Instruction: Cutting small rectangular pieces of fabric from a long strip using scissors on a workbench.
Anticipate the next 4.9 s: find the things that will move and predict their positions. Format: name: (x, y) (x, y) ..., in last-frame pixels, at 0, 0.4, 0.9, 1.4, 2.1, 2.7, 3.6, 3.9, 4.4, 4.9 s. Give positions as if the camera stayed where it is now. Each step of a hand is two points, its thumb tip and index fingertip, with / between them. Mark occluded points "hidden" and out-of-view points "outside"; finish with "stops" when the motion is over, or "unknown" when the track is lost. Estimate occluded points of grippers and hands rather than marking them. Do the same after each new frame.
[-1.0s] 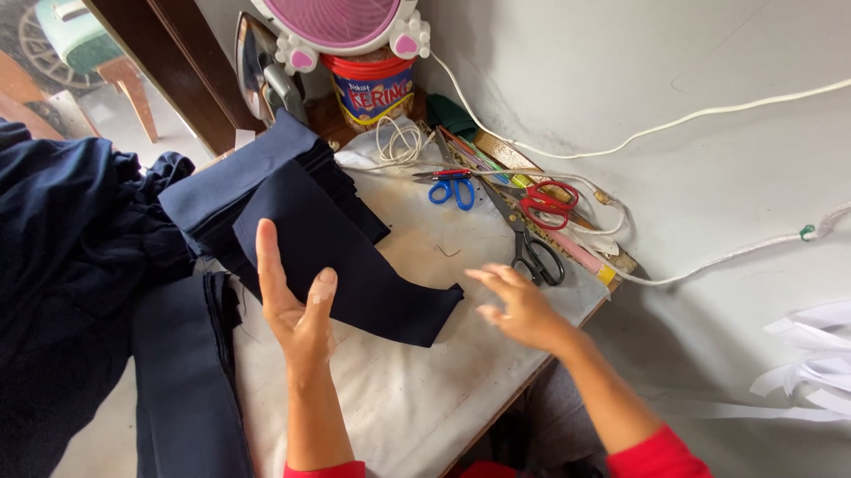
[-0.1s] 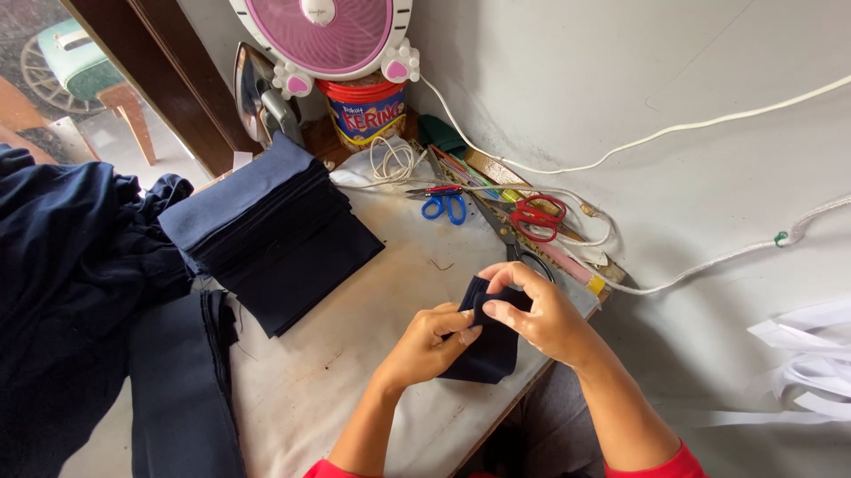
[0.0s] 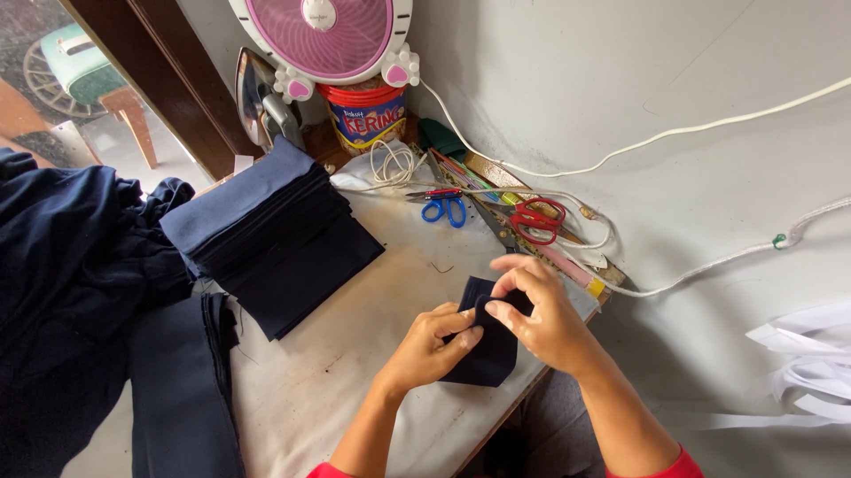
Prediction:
navy fabric piece: (484, 341) (465, 345) (475, 343) (465, 335) (465, 339) (428, 318) (402, 317) (407, 321) stops
large black tailor scissors: (509, 244) (509, 244) (509, 244) (509, 244) (509, 244) (509, 244) (535, 300) (527, 330) (502, 337) (503, 337)
left hand: (475, 331)/(470, 338) (456, 302)/(442, 259) (457, 322)/(477, 287) (445, 322)/(465, 304) (444, 314)/(451, 305) (422, 298)/(415, 271) (452, 299)/(448, 291) (458, 306)/(458, 301) (459, 314)/(464, 309) (463, 315)/(467, 312)
right hand: (489, 310)/(496, 303) (478, 337)/(477, 337) (477, 304)/(482, 306) (500, 321)/(509, 328) (471, 352)/(468, 321) (475, 306)/(474, 298) (557, 341)/(558, 329) (527, 376)/(548, 377) (502, 409)/(534, 376) (498, 404)/(540, 380)

